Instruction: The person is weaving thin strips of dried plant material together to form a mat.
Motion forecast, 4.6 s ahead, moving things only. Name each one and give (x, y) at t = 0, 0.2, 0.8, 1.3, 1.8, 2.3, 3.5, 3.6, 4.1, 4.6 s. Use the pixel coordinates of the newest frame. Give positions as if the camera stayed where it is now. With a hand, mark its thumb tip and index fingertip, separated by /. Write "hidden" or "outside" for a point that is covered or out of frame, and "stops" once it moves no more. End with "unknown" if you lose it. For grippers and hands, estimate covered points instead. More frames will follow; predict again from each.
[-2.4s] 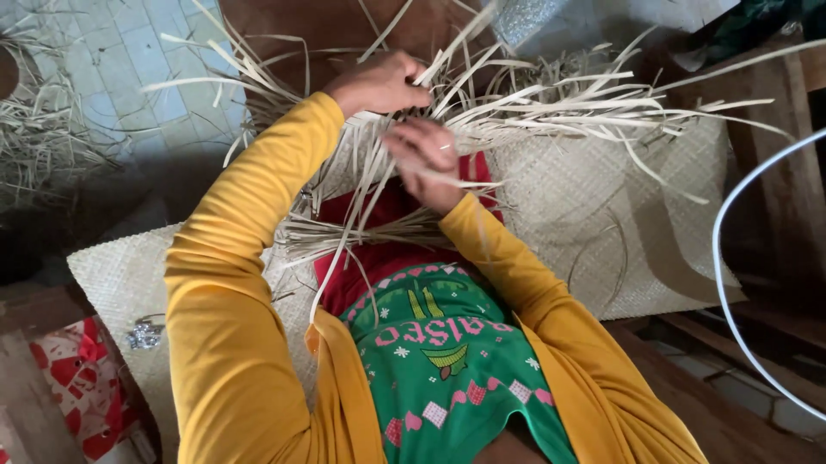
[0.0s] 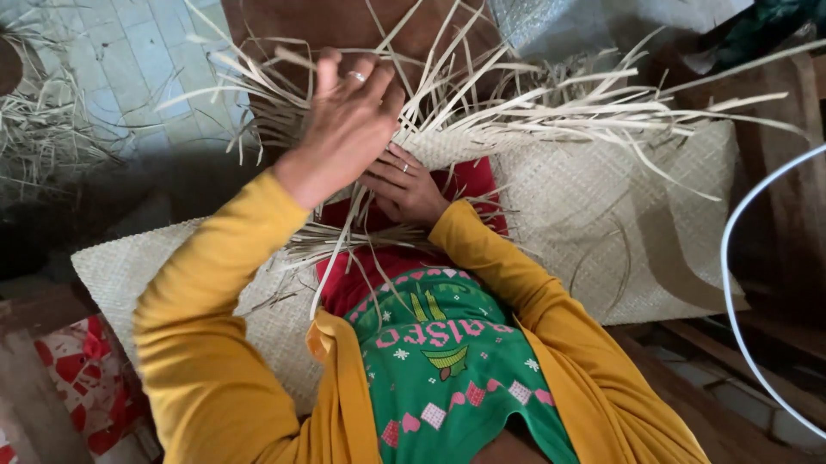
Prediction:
left hand: (383, 126)/(383, 91) (393, 120)/(382, 108) (363, 111)/(363, 130) (380, 116)/(373, 128) (380, 114)/(377, 121) (380, 117)/(379, 125) (393, 120)/(383, 130) (393, 123)/(386, 131) (390, 119)/(386, 134) (389, 131)/(385, 139)
right hand: (379, 192)/(358, 175) (380, 192)/(357, 173) (383, 189)/(362, 173) (402, 112)/(401, 97) (397, 112)/(404, 103) (393, 150)/(389, 145) (404, 151)/(397, 148) (403, 151)/(397, 149) (400, 157)/(398, 150) (451, 95)/(429, 98)

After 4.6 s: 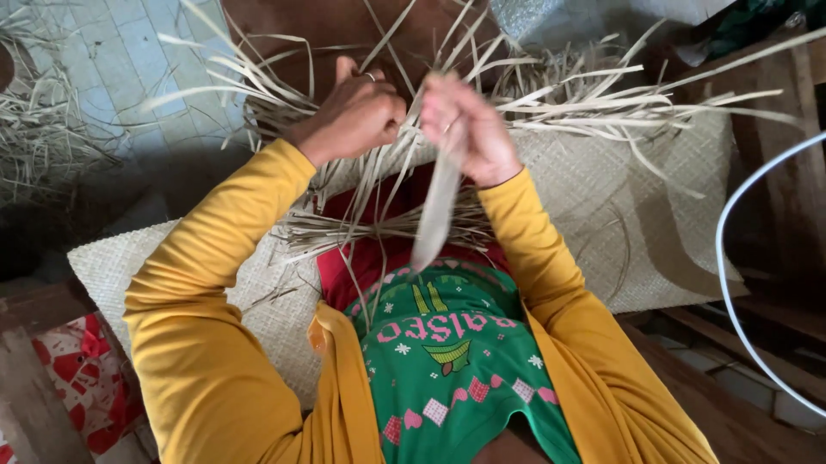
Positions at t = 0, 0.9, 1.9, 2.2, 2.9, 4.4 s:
left hand: (387, 126)/(383, 133) (393, 115)/(391, 122) (401, 118)/(384, 123) (401, 111)/(381, 121) (406, 123)/(381, 128) (404, 120)/(385, 120)
right hand: (450, 88)/(427, 90) (428, 107)/(423, 98) (403, 153)/(400, 141) (406, 151)/(398, 142) (417, 145)/(409, 145) (406, 150)/(404, 149)

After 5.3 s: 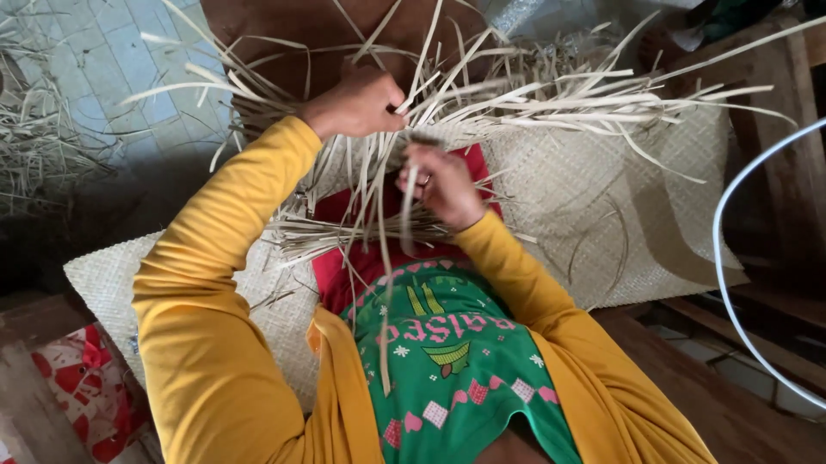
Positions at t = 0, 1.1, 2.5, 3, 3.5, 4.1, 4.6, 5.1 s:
left hand: (400, 124)/(389, 113) (401, 131)/(388, 127) (407, 117)/(384, 113) (428, 69)/(425, 64) (387, 59)/(378, 73) (384, 118)/(384, 104) (268, 78)/(272, 56) unknown
right hand: (419, 150)/(411, 142) (426, 129)/(428, 120) (615, 332)/(570, 331) (356, 186)/(345, 164) (371, 180)/(349, 162) (418, 130)/(399, 105) (402, 118)/(396, 115) (464, 123)/(454, 108)

